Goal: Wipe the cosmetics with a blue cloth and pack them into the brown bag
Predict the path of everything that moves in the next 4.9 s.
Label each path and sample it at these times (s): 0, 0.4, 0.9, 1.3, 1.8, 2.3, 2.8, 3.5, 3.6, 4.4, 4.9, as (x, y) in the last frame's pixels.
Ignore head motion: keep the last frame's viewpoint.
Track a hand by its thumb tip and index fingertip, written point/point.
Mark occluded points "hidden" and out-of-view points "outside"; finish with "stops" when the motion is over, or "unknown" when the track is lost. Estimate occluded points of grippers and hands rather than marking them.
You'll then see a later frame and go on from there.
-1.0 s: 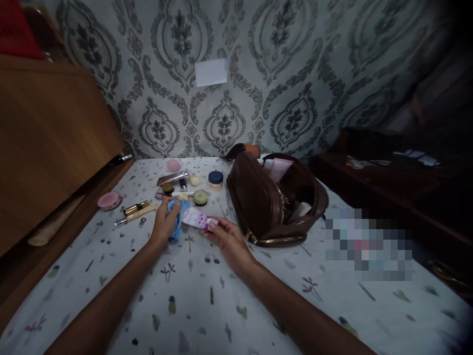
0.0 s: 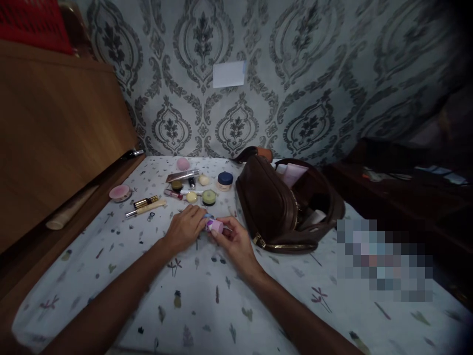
blue cloth: (207, 216) (205, 217) (202, 217) (201, 218) (193, 228) (183, 241) (205, 237) (243, 237) (248, 236) (254, 230) (258, 229)
pink cosmetic tube: (213, 226) (207, 224) (207, 229) (202, 229) (207, 226) (208, 229) (253, 222) (371, 202) (365, 201) (339, 209) (323, 222)
left hand: (207, 218)/(206, 218) (197, 208)/(194, 217) (204, 212)/(203, 219) (201, 215)/(197, 225) (199, 210)/(193, 223) (206, 216)/(197, 229) (215, 210)/(211, 224) (295, 252)/(304, 239) (295, 252)/(307, 239) (295, 251)/(311, 238) (291, 251)/(322, 236)
right hand: (211, 230)/(216, 223) (216, 223)/(217, 220) (210, 235)/(206, 228) (211, 233)/(208, 228) (211, 230)/(214, 219) (213, 229)/(214, 221) (271, 225)/(264, 207) (402, 204)/(409, 180) (393, 201)/(392, 185) (347, 209)/(334, 203) (325, 222)/(321, 227)

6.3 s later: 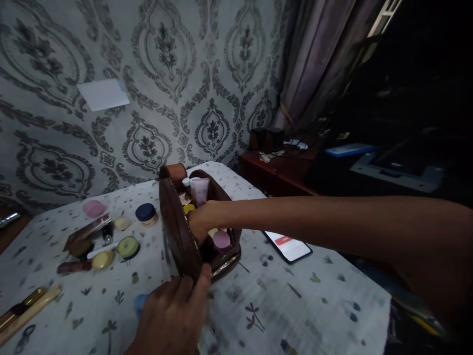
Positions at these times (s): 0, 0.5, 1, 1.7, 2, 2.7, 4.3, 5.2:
left hand: (191, 290)/(207, 268) (193, 293)/(209, 269) (191, 293)/(208, 266) (193, 290)/(207, 267) (192, 291)/(208, 266) (192, 298)/(207, 264) (135, 297)/(140, 291) (119, 288)/(124, 290)

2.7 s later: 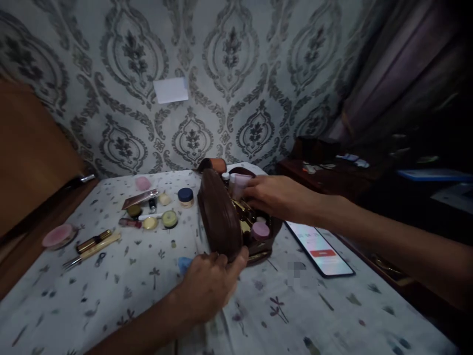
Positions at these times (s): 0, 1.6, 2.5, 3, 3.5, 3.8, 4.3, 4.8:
blue cloth: (184, 264) hidden hidden hidden hidden hidden (121, 232) (119, 231)
left hand: (226, 273)/(244, 249) (176, 258)/(179, 255) (164, 248)/(166, 250) (121, 207)/(124, 210) (138, 214)/(133, 207) (130, 215)/(129, 210) (151, 207)/(153, 203) (139, 206)/(135, 200)
right hand: (245, 197)/(245, 202) (192, 326)/(187, 319) (150, 281)/(152, 294) (149, 283)/(152, 294) stops

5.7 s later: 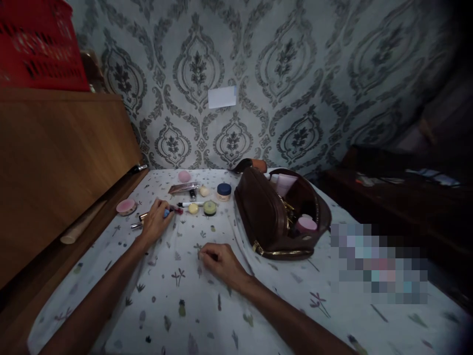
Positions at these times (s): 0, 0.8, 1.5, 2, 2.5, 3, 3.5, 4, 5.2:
blue cloth: (166, 212) (161, 213) hidden hidden hidden (198, 250) (192, 254) (188, 228) hidden
small dark round jar: (173, 207) (170, 215) (214, 244) (207, 244) (208, 247) (210, 249) (201, 257) (196, 243) (205, 232)
left hand: (172, 211)/(170, 211) (166, 210)/(166, 207) (213, 238)/(208, 242) unknown
right hand: (205, 256)/(200, 263) (204, 256)/(198, 262) (201, 255)/(204, 234) (200, 256)/(204, 241) (196, 258)/(202, 240) (196, 262)/(199, 240) (196, 270)/(195, 245) (198, 250)/(196, 238) (207, 241)/(198, 230)

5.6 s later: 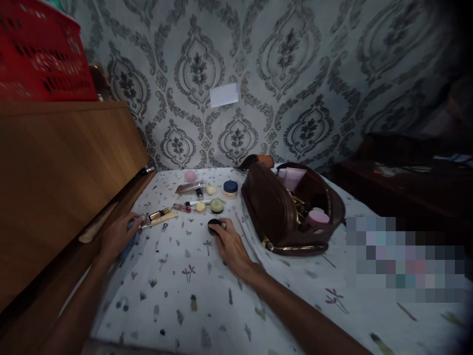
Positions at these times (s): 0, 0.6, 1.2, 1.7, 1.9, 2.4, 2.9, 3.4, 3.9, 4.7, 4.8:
blue cloth: hidden (156, 248) (195, 256) (209, 246) (206, 250) (213, 253) (217, 237) (216, 239) (209, 237) (208, 231) (208, 232)
small dark round jar: (214, 226) (214, 225) (213, 225) (217, 216) stops
round pink compact: (146, 221) (162, 244) (203, 253) (220, 241) (220, 241) (222, 244) (222, 244) (224, 243) (225, 236) stops
wooden-handled makeup brush: (160, 219) (173, 226) (169, 231) stops
right hand: (219, 236)/(207, 227) (216, 239)/(207, 232) (217, 240)/(207, 235) (230, 230)/(222, 227) (217, 251)/(219, 231) (217, 258)/(220, 233) (215, 260)/(223, 220) (217, 257)/(227, 217) (220, 251)/(224, 226) (226, 243)/(220, 225) (227, 240)/(220, 228)

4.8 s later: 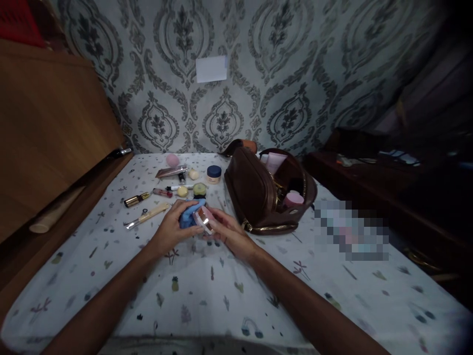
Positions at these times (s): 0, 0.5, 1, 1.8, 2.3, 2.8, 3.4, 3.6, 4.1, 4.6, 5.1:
blue cloth: (189, 215) (194, 215) (193, 216) (191, 216) (188, 224) (191, 221) (196, 223) (193, 232) (190, 226) (226, 211) hidden
round pink compact: (205, 220) (209, 228) (203, 225) (206, 217) (213, 215) (210, 223) (210, 225) (206, 222) (206, 226) (274, 199) (315, 163)
left hand: (204, 225)/(199, 204) (201, 223)/(203, 210) (208, 244)/(203, 204) (203, 234)/(199, 214) (200, 218)/(198, 219) (198, 214)/(200, 212) (199, 216)/(205, 211) (197, 211)/(201, 219) (198, 214)/(193, 224) (236, 188)/(233, 196) (262, 196)/(273, 191)
right hand: (209, 221)/(202, 210) (208, 223)/(205, 218) (213, 223)/(206, 206) (212, 222)/(208, 203) (207, 224)/(214, 200) (204, 228)/(205, 217) (204, 230)/(206, 222) (205, 227)/(209, 208) (202, 233)/(203, 213) (276, 207)/(271, 188) (319, 164)/(323, 167)

